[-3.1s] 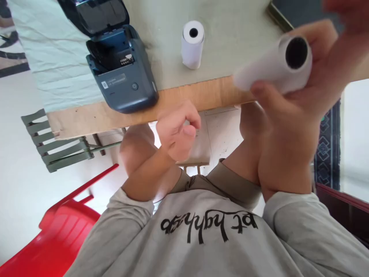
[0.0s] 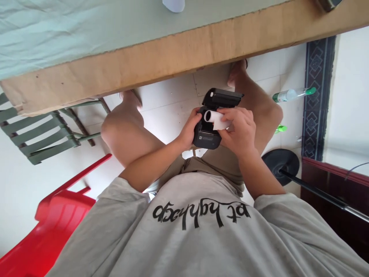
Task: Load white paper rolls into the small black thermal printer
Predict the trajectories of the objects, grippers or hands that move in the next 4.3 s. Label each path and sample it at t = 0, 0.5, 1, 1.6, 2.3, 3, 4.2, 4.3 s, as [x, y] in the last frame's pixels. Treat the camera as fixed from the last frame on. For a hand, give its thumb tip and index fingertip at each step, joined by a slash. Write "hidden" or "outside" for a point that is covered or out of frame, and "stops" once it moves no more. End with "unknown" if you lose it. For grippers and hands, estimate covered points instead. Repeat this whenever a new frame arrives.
small black thermal printer: [208, 131] [208, 125] [213, 130] [208, 125] [209, 123] [207, 122] [205, 124] [207, 125]
white paper roll with wide black core: [216, 119] [209, 125] [213, 134] hidden hidden hidden hidden hidden
left hand: [203, 110]/[205, 112] [206, 119]/[202, 112] [212, 141]/[207, 110] [208, 118]/[203, 109] [193, 105]/[208, 113] [192, 107]/[208, 114] [188, 106]/[201, 115] [191, 106]/[204, 115]
right hand: [220, 123]/[220, 122] [212, 132]/[208, 133] [250, 115]/[242, 95] [209, 130]/[212, 105] [211, 129]/[221, 104] [208, 124]/[216, 103] [202, 135]/[211, 108] [204, 137]/[214, 109]

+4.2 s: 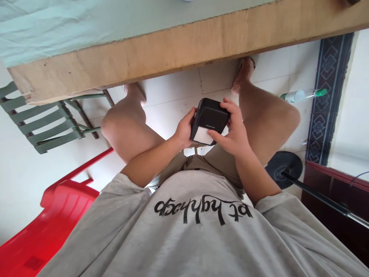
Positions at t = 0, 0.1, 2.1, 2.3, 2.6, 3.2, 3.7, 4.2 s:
white paper roll with narrow core: outside outside outside outside outside [252, 105] [233, 117] [218, 115]
left hand: [193, 102]/[205, 112] [196, 102]/[209, 112] [205, 107]/[209, 117] [201, 106]/[209, 115] [200, 107]/[206, 115] [199, 105]/[205, 115] [201, 107]/[207, 116] [204, 110]/[206, 118]
right hand: [206, 133]/[216, 105] [207, 134]/[219, 106] outside unknown

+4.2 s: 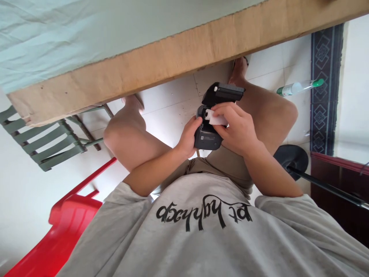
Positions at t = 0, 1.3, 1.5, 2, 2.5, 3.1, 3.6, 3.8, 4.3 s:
white paper roll with narrow core: [216, 117] [210, 125] [212, 129] hidden hidden hidden [211, 133] [218, 124] [214, 127]
left hand: [202, 113]/[204, 121] [209, 120]/[204, 119] [214, 129]/[205, 117] [217, 131]/[208, 118] [207, 119]/[205, 119] [196, 106]/[200, 117] [204, 107]/[209, 119] [209, 113]/[210, 120] [210, 117]/[208, 121]
right hand: [217, 120]/[210, 118] [208, 135]/[209, 137] [232, 125]/[232, 124] [235, 114]/[227, 100] [209, 132]/[213, 107] [212, 137]/[217, 102] [220, 127]/[228, 103] [245, 107]/[255, 95] [215, 128]/[214, 123]

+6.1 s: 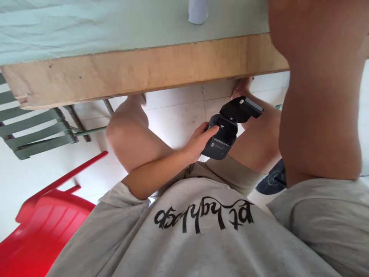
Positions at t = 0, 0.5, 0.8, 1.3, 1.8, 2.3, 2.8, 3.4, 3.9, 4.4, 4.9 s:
small black thermal printer: [221, 136] [220, 136] [219, 134] [217, 135] [217, 137] [219, 135] [221, 132] [222, 133] [217, 134] [217, 135] [213, 138]
white paper roll with wide black core: hidden hidden hidden [239, 131] [228, 129] [224, 130] [223, 133] hidden hidden hidden hidden
left hand: [222, 124]/[217, 129] [221, 122]/[216, 127] [221, 121]/[216, 127] [220, 122]/[213, 127] [219, 123]/[214, 128] [223, 123]/[214, 127] [228, 141]/[212, 114] [225, 135]/[214, 112] [215, 124]/[211, 125] [212, 125]/[210, 125] [207, 128]/[206, 128]

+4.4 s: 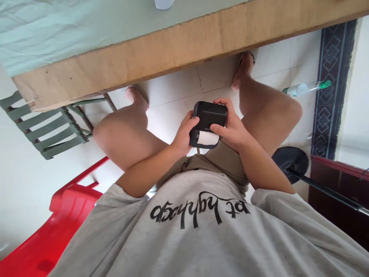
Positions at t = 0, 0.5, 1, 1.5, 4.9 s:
small black thermal printer: [208, 124] [206, 127] [207, 120] [208, 121] [183, 133]
left hand: [200, 113]/[202, 114] [196, 117]/[199, 118] [192, 104]/[200, 110] [194, 102]/[204, 112] [171, 125]/[176, 130]

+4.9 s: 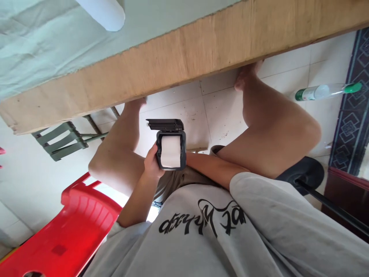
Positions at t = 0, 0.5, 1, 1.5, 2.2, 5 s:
small black thermal printer: [171, 148] [173, 149] [172, 145] [165, 156] [169, 163] [173, 151]
white paper roll with wide black core: [171, 150] [173, 152] [171, 145] [167, 154] [168, 155] outside
left hand: [157, 143]/[165, 144] [158, 143]/[166, 141] [150, 132]/[164, 134] [148, 145]/[158, 143] [151, 149]/[164, 147] [160, 138]/[170, 140]

